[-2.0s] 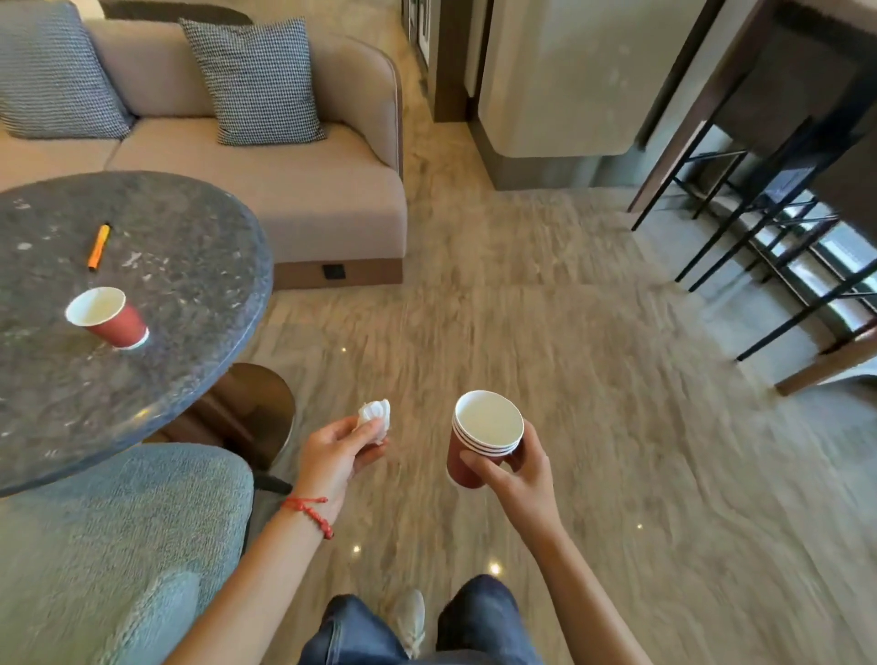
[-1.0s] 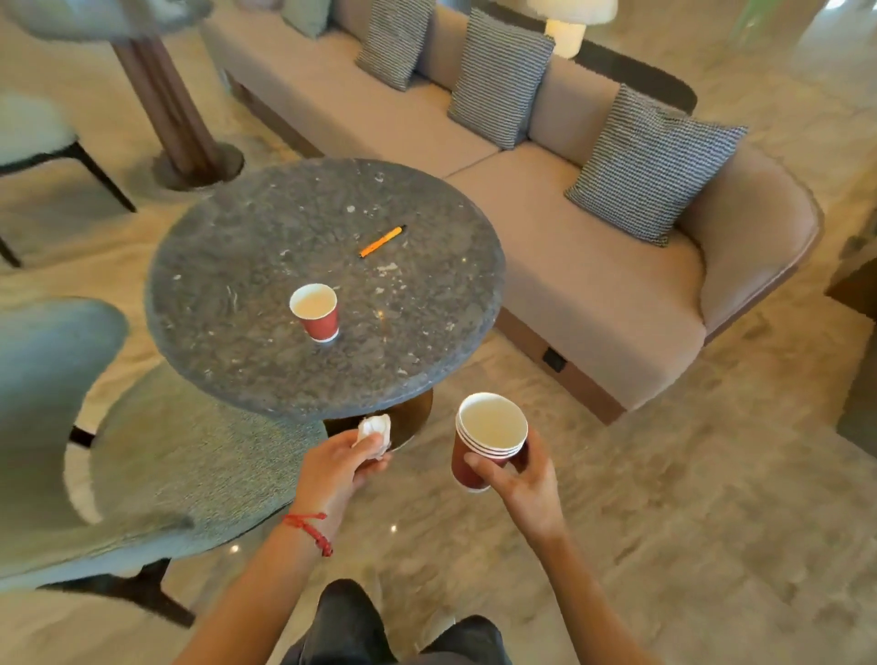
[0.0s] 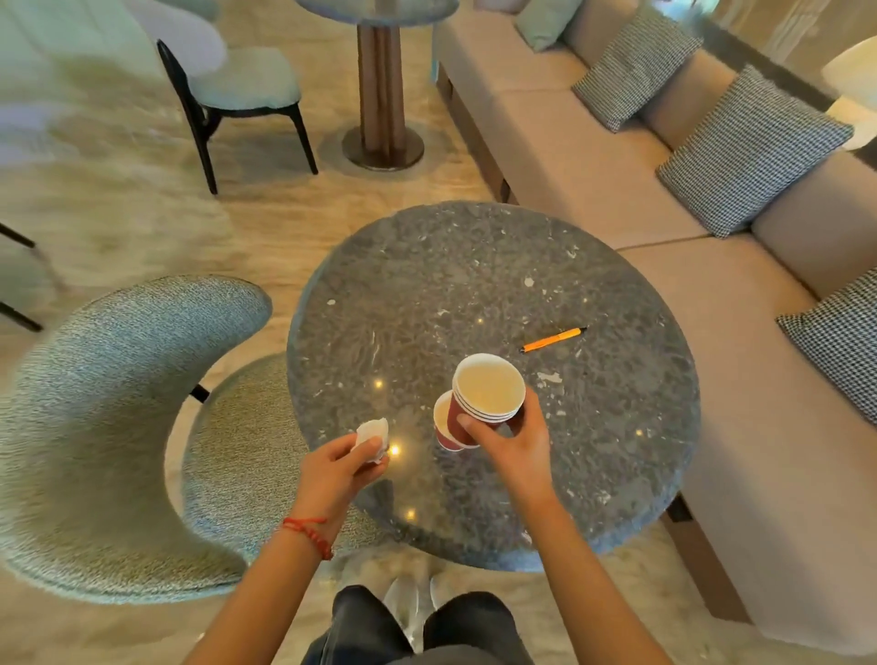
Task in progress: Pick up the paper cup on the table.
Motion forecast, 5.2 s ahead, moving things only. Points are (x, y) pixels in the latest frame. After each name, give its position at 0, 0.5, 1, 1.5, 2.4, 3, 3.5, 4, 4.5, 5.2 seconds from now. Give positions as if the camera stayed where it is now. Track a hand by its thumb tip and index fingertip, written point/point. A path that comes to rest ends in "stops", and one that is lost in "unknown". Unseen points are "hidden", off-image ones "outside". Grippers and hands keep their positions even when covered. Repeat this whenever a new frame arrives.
crumpled white tissue: (373, 437) (359, 441) (347, 457) (287, 544) outside outside hidden hidden hidden hidden
stack of red paper cups: (484, 399) (458, 408) (448, 415) (384, 452) outside outside hidden hidden hidden hidden
red paper cup: (449, 425) (449, 425) (423, 454) (392, 490) hidden hidden hidden hidden hidden hidden
left hand: (378, 441)/(384, 441) (366, 446)/(371, 445) (355, 462)/(360, 460) (297, 545)/(302, 543) outside outside unknown
right hand: (458, 422)/(494, 381) (436, 436)/(463, 388) (424, 448)/(449, 398) (380, 494)/(377, 436) outside outside unknown

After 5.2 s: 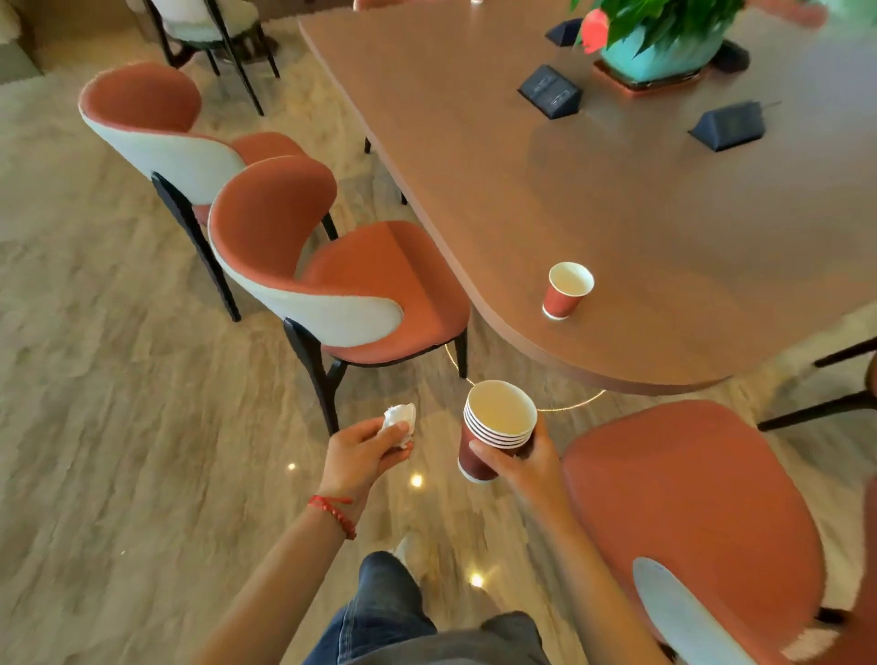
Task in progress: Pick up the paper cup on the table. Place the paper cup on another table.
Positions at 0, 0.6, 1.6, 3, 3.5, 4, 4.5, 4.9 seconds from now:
crumpled white tissue: (400, 420) (483, 320) (514, 248) (428, 221) (358, 293) (236, 463) outside outside
stack of red paper cups: (496, 426) (566, 350) (584, 252) (505, 210) (422, 233) (269, 362) outside outside
red paper cup: (566, 289) (566, 289) (566, 289) (493, 241) hidden hidden hidden hidden
left hand: (402, 422)/(405, 425) (484, 324)/(488, 327) (514, 255)/(519, 252) (432, 226)/(434, 229) (363, 293)/(365, 291) (245, 460)/(243, 453) outside outside
right hand: (465, 450)/(498, 402) (535, 361)/(573, 336) (558, 263)/(594, 241) (488, 221)/(502, 208) (423, 253)/(411, 236) (292, 394)/(255, 361) outside outside

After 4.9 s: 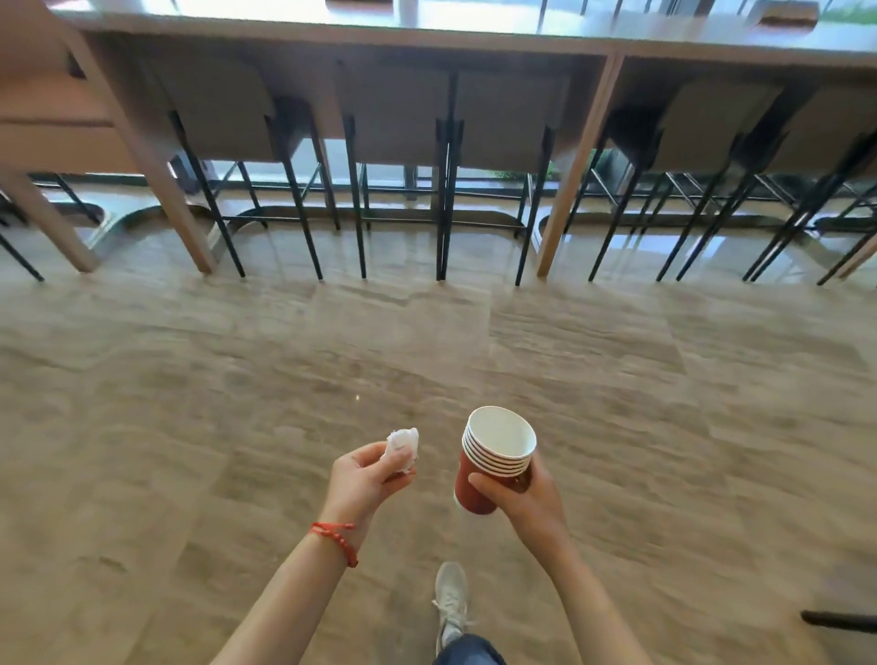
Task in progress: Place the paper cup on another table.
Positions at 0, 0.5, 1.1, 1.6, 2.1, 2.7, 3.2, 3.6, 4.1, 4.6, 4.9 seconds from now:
crumpled white tissue: (403, 444) (410, 299) (425, 203) (540, 205) (668, 216) (772, 187) outside outside outside outside outside
stack of red paper cups: (495, 454) (481, 301) (479, 216) (583, 231) (711, 248) (805, 210) outside outside outside outside outside
left hand: (409, 449)/(414, 452) (417, 297)/(419, 303) (429, 205)/(431, 209) (540, 212)/(541, 210) (668, 221)/(668, 221) (769, 192)/(770, 191) outside outside outside outside outside
right hand: (469, 484)/(491, 443) (463, 324)/(476, 298) (463, 229)/(477, 214) (561, 236)/(584, 228) (687, 243)/(711, 250) (783, 202)/(805, 215) outside outside outside outside outside

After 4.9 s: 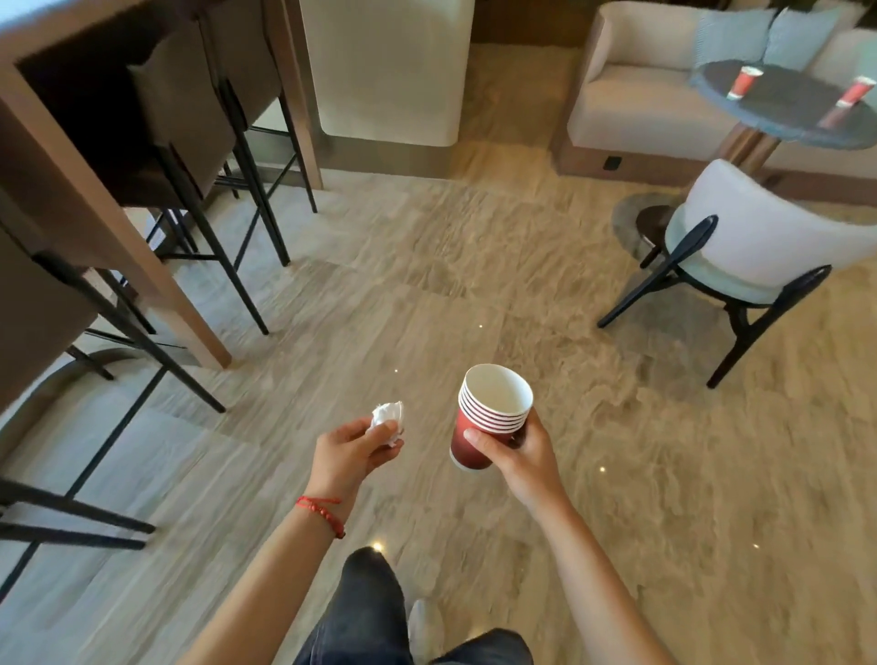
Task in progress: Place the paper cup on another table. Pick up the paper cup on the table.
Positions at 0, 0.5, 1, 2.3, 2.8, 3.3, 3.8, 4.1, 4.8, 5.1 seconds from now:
crumpled white tissue: (388, 417) (333, 255) (241, 196) outside outside outside outside outside outside (143, 98)
stack of red paper cups: (491, 411) (405, 245) (308, 178) outside outside outside outside outside (45, 78) (207, 101)
left hand: (393, 423)/(393, 422) (336, 260)/(337, 259) (246, 198)/(246, 194) outside outside outside outside outside outside (149, 101)/(148, 96)
right hand: (465, 436)/(485, 399) (385, 258)/(401, 244) (297, 196)/(304, 177) outside outside outside outside outside (38, 95)/(43, 73) (196, 114)/(206, 95)

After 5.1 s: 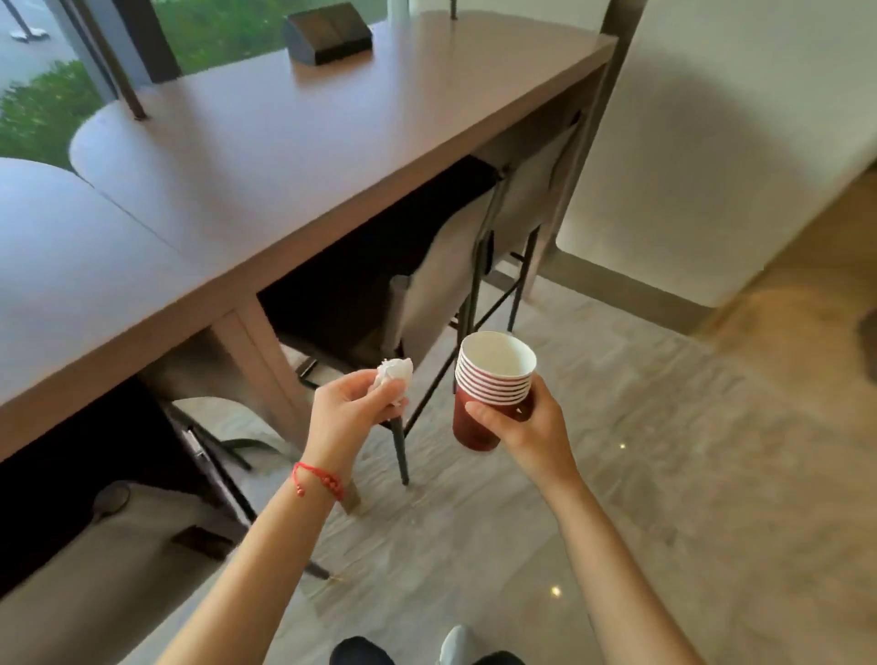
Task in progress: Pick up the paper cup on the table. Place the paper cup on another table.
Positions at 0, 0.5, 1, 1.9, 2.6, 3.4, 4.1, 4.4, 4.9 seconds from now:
crumpled white tissue: (395, 374) (682, 410) (808, 405) outside outside outside outside outside outside
stack of red paper cups: (492, 384) (767, 479) outside outside outside outside outside outside outside
left hand: (402, 376)/(405, 378) (683, 420)/(686, 428) (805, 411)/(806, 417) outside outside outside outside outside outside
right hand: (465, 407)/(495, 369) (734, 480)/(767, 469) (853, 472)/outside outside outside outside outside outside outside

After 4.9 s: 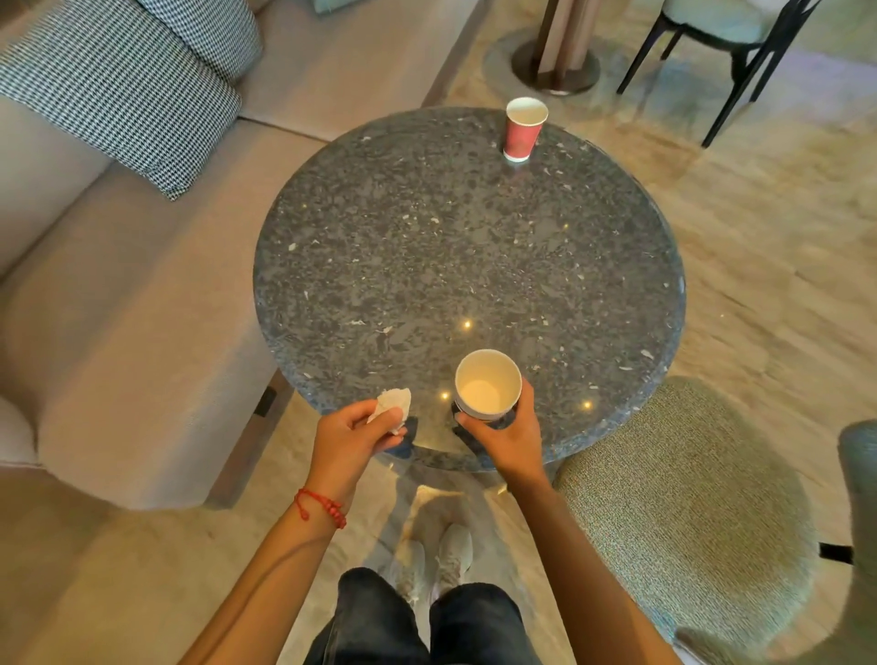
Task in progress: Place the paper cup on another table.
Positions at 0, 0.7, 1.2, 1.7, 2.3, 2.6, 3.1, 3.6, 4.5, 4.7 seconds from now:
crumpled white tissue: (392, 406) (436, 424) (614, 525) outside outside outside outside outside outside outside
stack of red paper cups: (488, 388) (549, 412) (771, 621) outside outside hidden hidden hidden outside outside
red paper cup: (476, 414) (509, 440) hidden hidden hidden hidden hidden hidden hidden hidden
left hand: (397, 410)/(399, 401) (440, 428)/(443, 423) (613, 535)/(620, 529) outside outside outside outside outside outside outside
right hand: (460, 419)/(498, 368) (512, 433)/(556, 400) (710, 618)/(781, 606) outside outside unknown

